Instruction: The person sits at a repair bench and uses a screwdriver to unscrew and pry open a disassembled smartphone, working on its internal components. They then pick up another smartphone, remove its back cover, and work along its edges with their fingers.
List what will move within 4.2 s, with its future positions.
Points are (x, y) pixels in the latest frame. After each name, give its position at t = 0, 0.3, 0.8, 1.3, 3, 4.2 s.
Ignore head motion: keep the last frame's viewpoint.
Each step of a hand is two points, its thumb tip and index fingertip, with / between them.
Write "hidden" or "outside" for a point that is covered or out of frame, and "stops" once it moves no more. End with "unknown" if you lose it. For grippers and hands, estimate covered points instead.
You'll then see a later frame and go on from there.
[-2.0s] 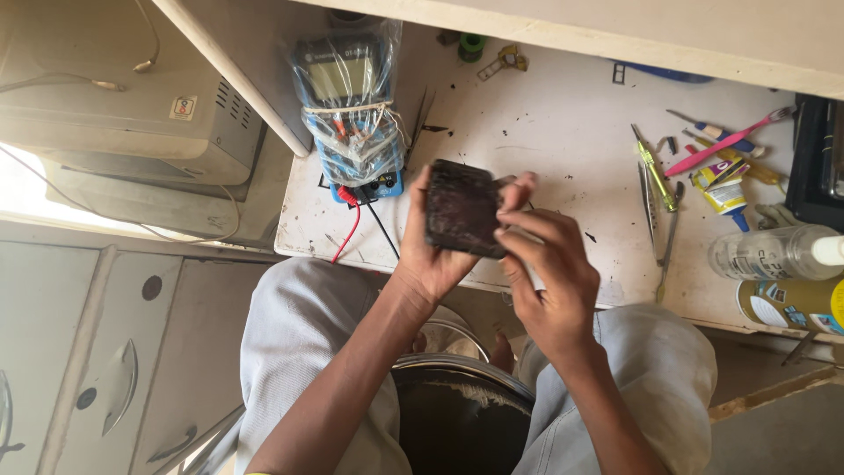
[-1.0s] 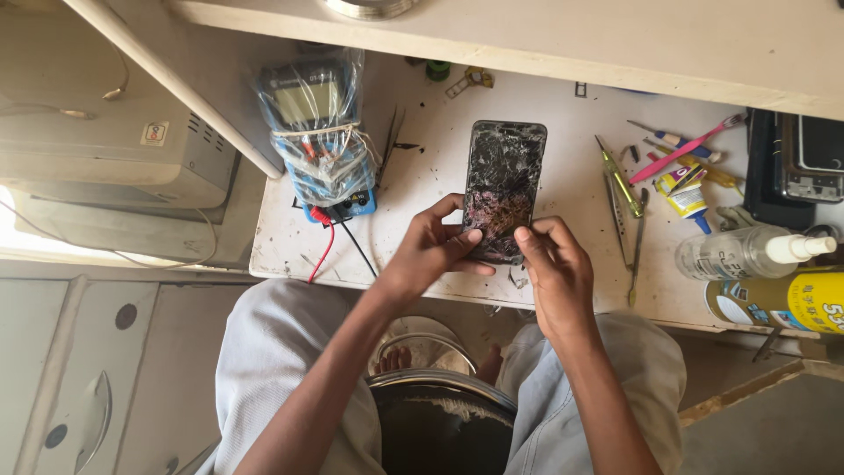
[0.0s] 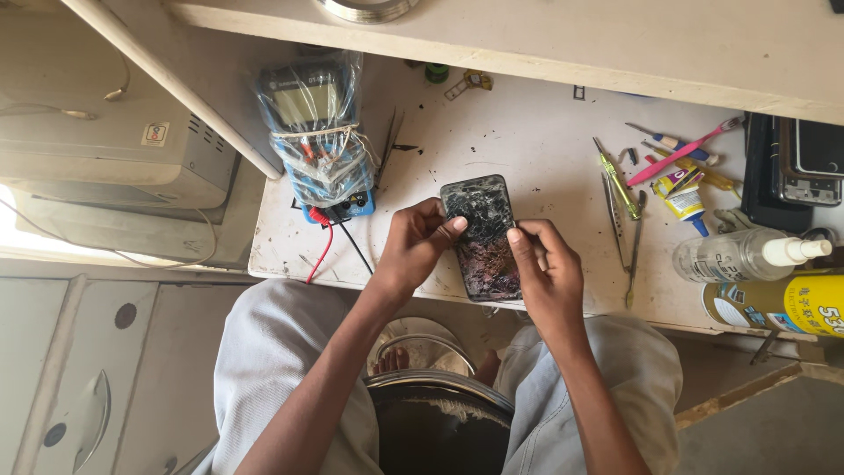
cracked black smartphone: (484, 239) (487, 241) (467, 228) (534, 208) hidden hidden
silver precision screwdriver: (524, 250) (524, 250) (524, 250) (524, 250) (524, 250) (526, 224)
left hand: (465, 220)/(452, 235) (465, 226)/(454, 240) (436, 207)/(445, 216) (406, 213)/(412, 241) (456, 255)/(447, 203) (454, 255)/(445, 203)
right hand: (514, 234)/(511, 238) (519, 230)/(513, 237) (496, 268)/(479, 244) (558, 287)/(536, 230) unknown

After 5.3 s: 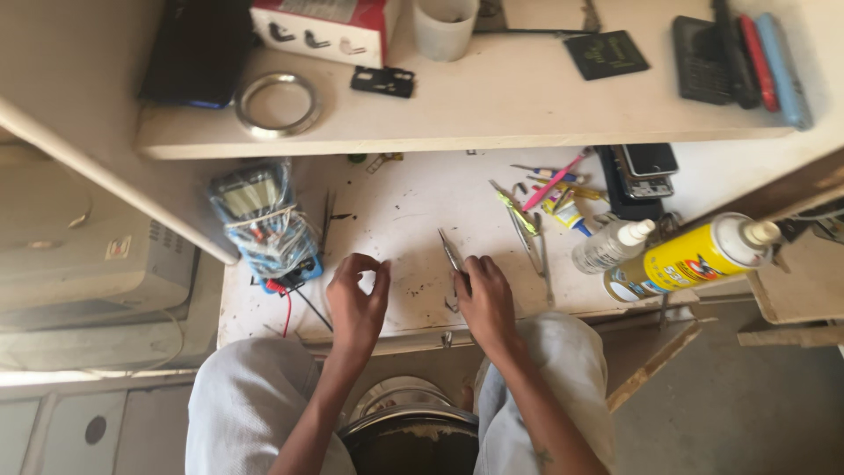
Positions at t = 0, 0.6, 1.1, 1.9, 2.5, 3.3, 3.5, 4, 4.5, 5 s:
left hand: (385, 265)/(376, 269) (376, 281)/(361, 305) (394, 335)/(388, 306) (357, 400)/(354, 354) (348, 393)/(349, 351) (327, 406)/(322, 362) (294, 421)/(288, 384) (262, 429)/(255, 403) (320, 379)/(309, 346) (395, 302)/(369, 260)

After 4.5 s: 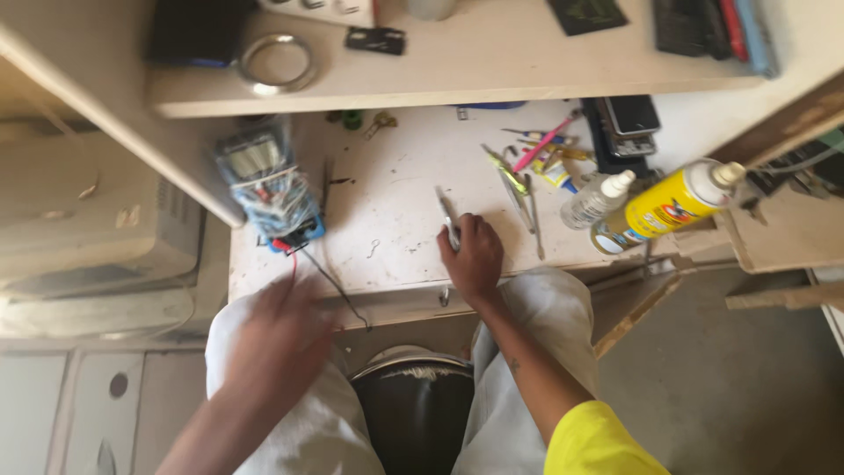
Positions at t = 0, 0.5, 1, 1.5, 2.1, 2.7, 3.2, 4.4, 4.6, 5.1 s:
SIM ejector pin: (373, 247) hidden hidden hidden hidden hidden hidden hidden (376, 229) (369, 222)
left hand: (325, 328)/(313, 300) (393, 262)/(366, 223) (373, 258)/(373, 251) (368, 257)/(365, 243) (369, 244)/(365, 240) (377, 251)/(379, 241) (376, 254)/(380, 241) (383, 237)/(378, 231) (381, 225)/(379, 222) (373, 221)/(365, 213)

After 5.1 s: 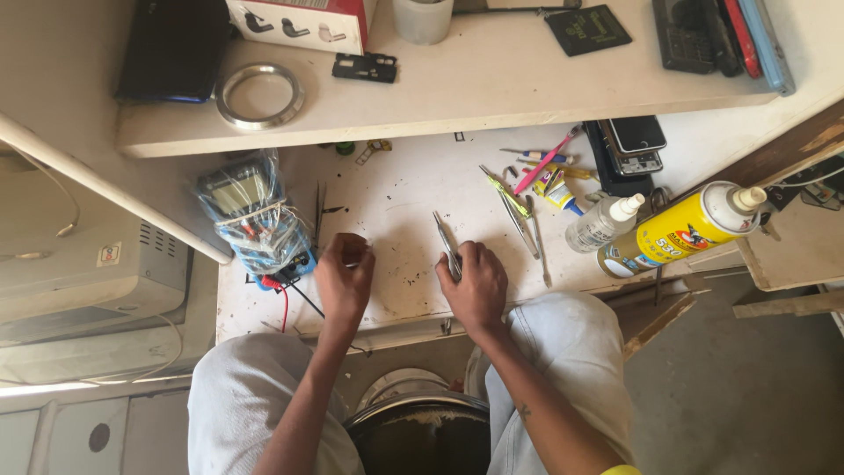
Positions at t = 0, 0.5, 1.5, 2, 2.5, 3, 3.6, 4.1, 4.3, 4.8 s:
left hand: (368, 249)/(360, 241) (406, 275)/(404, 255) (430, 292)/(414, 256) (429, 294)/(411, 256) stops

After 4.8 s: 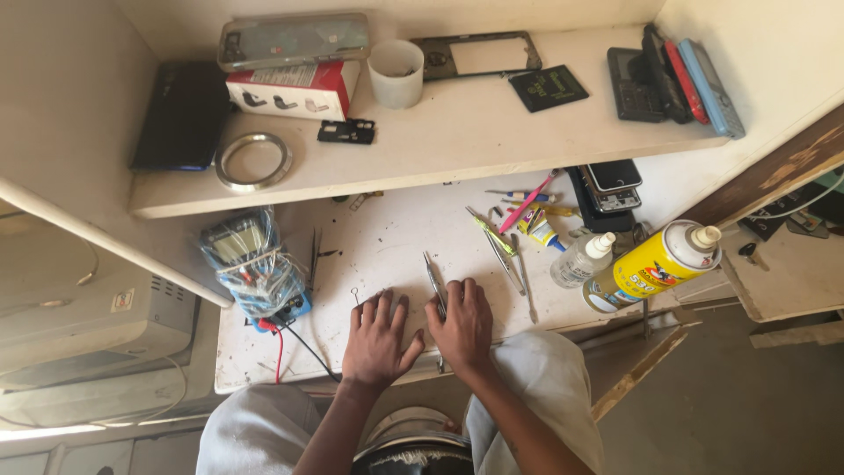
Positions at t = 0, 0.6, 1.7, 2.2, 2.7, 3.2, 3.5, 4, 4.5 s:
green smartphone: hidden hidden (643, 456) (610, 433) (515, 336) (465, 305) (440, 307) (397, 285) (368, 271)
left hand: (421, 334)/(400, 296) (420, 333)/(400, 294) (422, 337)/(400, 297) (423, 335)/(402, 296) (423, 336)/(401, 296) (412, 307)/(396, 284) (418, 292)/(421, 277) (381, 261)/(421, 261) (345, 248)/(392, 232)
right hand: (435, 298)/(450, 295) (435, 295)/(450, 294) (450, 348)/(475, 314) (587, 394)/(592, 369) (505, 300)/(479, 305) (454, 279)/(429, 289) (445, 273)/(436, 280) (396, 311)/(417, 259) (401, 335)/(395, 294)

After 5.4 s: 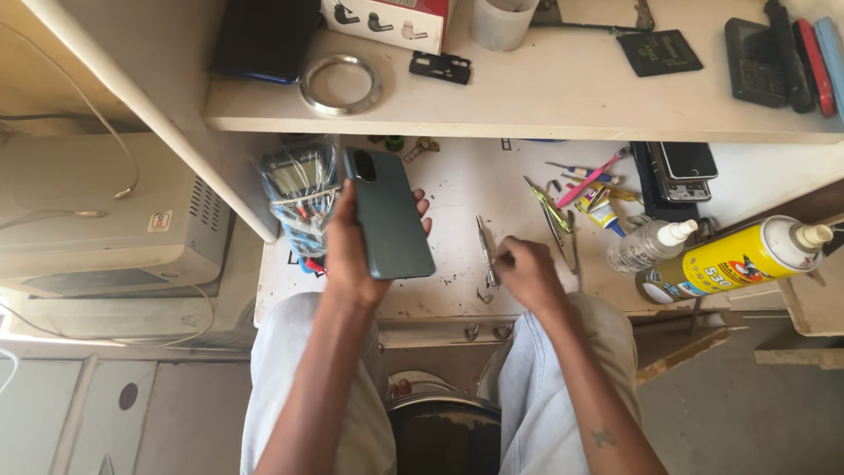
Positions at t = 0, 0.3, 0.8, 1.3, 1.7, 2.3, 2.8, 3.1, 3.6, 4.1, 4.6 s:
green smartphone: (388, 214) (364, 210) (335, 217) (347, 208) (364, 204) (422, 214) (427, 225) (430, 224) (432, 228) stops
small thin dark blade: hidden hidden hidden hidden hidden (496, 208) (488, 196) stops
left hand: (345, 182)/(402, 180) (319, 170)/(397, 160) (296, 178)/(371, 172) (279, 169)/(361, 166) (317, 168)/(375, 172) (430, 219)/(439, 192) (440, 218)/(441, 213) (442, 221)/(442, 213) (442, 226)/(444, 222) (443, 225)/(444, 221) (449, 228)/(447, 225)
right hand: (500, 258)/(502, 252) (466, 253)/(473, 249) (419, 256)/(421, 245) (375, 204)/(369, 203) (391, 208)/(378, 201) (499, 218)/(501, 211) (495, 208)/(495, 194) (496, 195)/(491, 189) (490, 197)/(486, 192) stops

